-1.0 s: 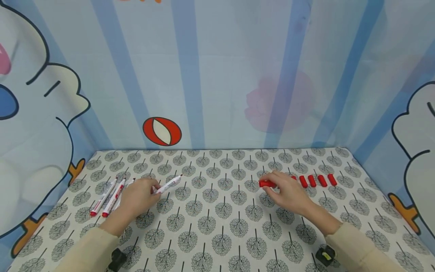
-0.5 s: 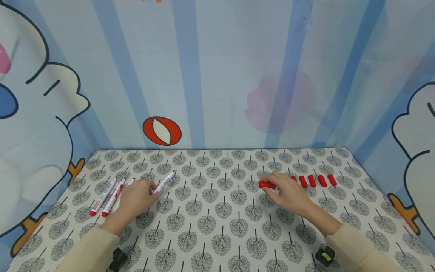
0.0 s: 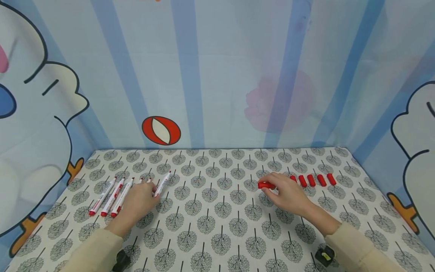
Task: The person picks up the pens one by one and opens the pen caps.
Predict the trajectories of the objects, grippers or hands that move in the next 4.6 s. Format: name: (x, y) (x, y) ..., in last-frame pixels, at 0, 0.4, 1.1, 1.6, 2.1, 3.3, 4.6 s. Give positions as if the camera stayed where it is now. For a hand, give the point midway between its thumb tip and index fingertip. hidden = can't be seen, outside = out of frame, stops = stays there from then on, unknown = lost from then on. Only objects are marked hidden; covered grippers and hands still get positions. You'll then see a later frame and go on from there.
right hand: (257, 183) (256, 183) (256, 184) (255, 184) (255, 185) (255, 187) (265, 179)

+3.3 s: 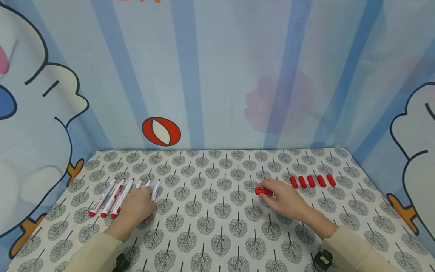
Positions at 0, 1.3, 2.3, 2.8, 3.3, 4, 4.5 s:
red pen cap: (263, 191) (272, 181) (306, 166) (328, 165) (346, 176) stops
left hand: (157, 198) (167, 190) (178, 194) (181, 195) (181, 194) (181, 188) (180, 187)
right hand: (254, 188) (264, 180) (295, 166) (316, 164) (334, 176) stops

